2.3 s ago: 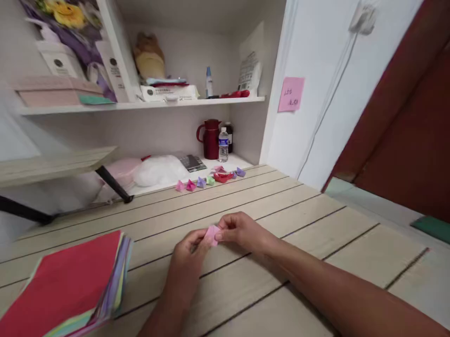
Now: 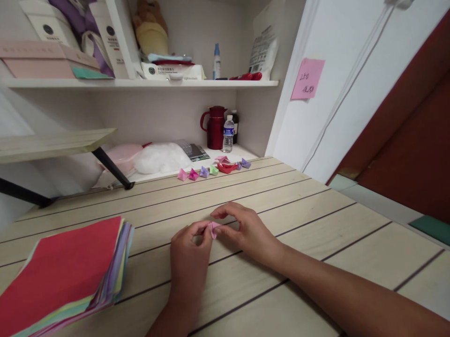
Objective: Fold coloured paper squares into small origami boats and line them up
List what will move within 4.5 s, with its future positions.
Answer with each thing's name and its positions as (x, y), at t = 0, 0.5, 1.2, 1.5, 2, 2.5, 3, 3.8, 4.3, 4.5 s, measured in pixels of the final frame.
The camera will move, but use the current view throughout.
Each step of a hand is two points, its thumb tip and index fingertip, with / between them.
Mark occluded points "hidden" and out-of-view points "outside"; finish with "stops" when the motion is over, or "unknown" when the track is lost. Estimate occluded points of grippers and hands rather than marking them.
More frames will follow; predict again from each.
small pink folded origami paper: (213, 229) (216, 230) (217, 230) (219, 234) (219, 235) (218, 229) (219, 234) (219, 230) (219, 230) (221, 225)
right hand: (215, 228)/(213, 219) (218, 225)/(218, 228) (222, 228)/(222, 235) (221, 228)/(222, 233) (222, 227)/(221, 230) (220, 231)/(218, 231) (219, 231)/(217, 227) (221, 231)/(224, 231) (223, 230)/(224, 229) (221, 230)/(222, 226)

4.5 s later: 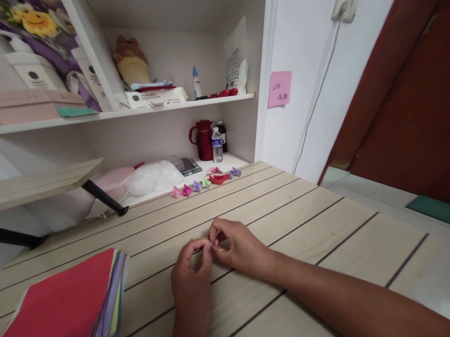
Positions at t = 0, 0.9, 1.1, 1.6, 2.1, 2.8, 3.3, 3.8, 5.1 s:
small pink folded origami paper: (214, 243) (211, 255) (210, 259) (209, 253) (210, 252) (210, 235) (208, 238) (202, 244) (202, 248)
left hand: (209, 246)/(210, 244) (205, 261)/(210, 263) (203, 263)/(209, 262) (205, 255)/(206, 257) (206, 251)/(207, 248) (196, 242)/(201, 246) (203, 242)/(208, 239) (199, 239)/(211, 240) (203, 241)/(207, 256)
right hand: (215, 249)/(215, 245) (221, 256)/(214, 256) (220, 256)/(214, 262) (216, 251)/(209, 255) (214, 249)/(213, 252) (210, 230)/(214, 234) (209, 233)/(212, 234) (213, 240)/(204, 248) (210, 246)/(205, 253)

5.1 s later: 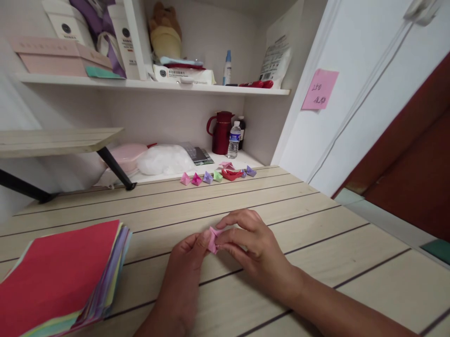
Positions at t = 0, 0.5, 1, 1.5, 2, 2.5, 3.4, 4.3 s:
left hand: (216, 233)/(217, 250) (213, 230)/(222, 243) (215, 238)/(209, 226) (215, 242)/(217, 241) (212, 243)/(211, 240) (209, 242)/(215, 236) (213, 238)/(218, 235) (208, 239)/(215, 239)

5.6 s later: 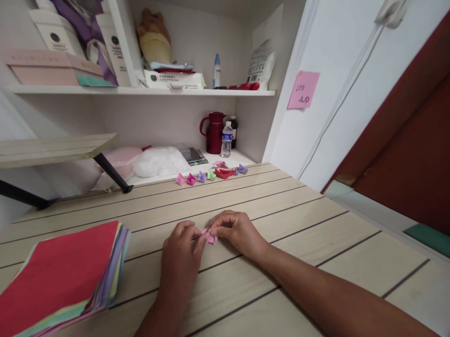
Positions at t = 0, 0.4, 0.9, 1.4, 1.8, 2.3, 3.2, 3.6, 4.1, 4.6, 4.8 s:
left hand: (201, 234)/(201, 240) (204, 235)/(205, 232) (205, 236)/(211, 240) (204, 236)/(208, 239) (204, 235)/(208, 238) (210, 235)/(212, 235) (206, 234)/(213, 240) (205, 232)/(209, 234) (204, 234)/(212, 234) (206, 235)/(209, 240) (203, 237)/(205, 235)
right hand: (207, 229)/(210, 234) (208, 231)/(211, 240) (210, 237)/(208, 231) (216, 233)/(217, 226) (216, 231)/(214, 233) (215, 233)/(213, 235) (220, 232)/(214, 232) (220, 229)/(219, 236) (212, 234)/(217, 236) (213, 235)/(210, 235) (212, 235)/(211, 236)

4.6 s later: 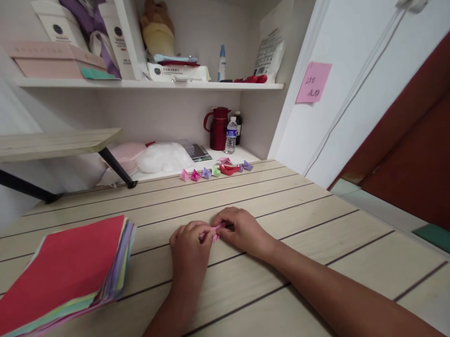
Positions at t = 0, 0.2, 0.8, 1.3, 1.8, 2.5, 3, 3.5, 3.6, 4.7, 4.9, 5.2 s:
left hand: (211, 231)/(215, 236) (208, 233)/(210, 231) (205, 233)/(209, 236) (207, 232)/(216, 233) (206, 231)/(213, 234) (218, 235)/(218, 232) (208, 229)/(212, 234) (212, 232)/(215, 240) (211, 232)/(214, 239) (215, 237)/(218, 241) (217, 242)/(223, 239) (221, 235)/(228, 236)
right hand: (218, 231)/(215, 231) (217, 231)/(216, 232) (218, 231)/(219, 232) (214, 229)/(216, 231) (210, 232)/(210, 232) (218, 231)/(219, 230) (218, 236)/(221, 234) (217, 238)/(219, 235) (217, 235)/(218, 234) (219, 231)/(221, 233) (220, 230)/(220, 230) (221, 231)/(225, 232)

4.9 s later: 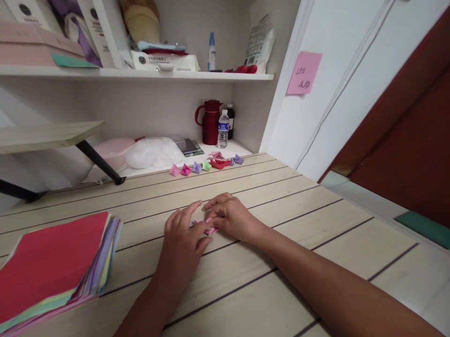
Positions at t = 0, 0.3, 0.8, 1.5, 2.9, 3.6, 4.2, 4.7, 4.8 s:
small pink folded origami paper: (210, 228) (210, 223) (211, 228) (198, 233) (204, 231) (205, 232) (201, 229) (201, 233) (201, 232)
left hand: (204, 235)/(209, 232) (207, 228)/(214, 229) (210, 232)/(213, 233) (190, 227)/(195, 230) (203, 243)/(211, 237) (200, 234)/(204, 237) (184, 222)/(187, 215) (195, 229)/(200, 230) (194, 228)/(199, 228)
right hand: (207, 223)/(207, 223) (209, 224)/(212, 225) (207, 226)/(208, 228) (201, 232)/(200, 237) (208, 226)/(207, 233) (213, 231)/(210, 238) (207, 225)/(204, 227) (205, 229)/(202, 230) (205, 232)/(201, 230)

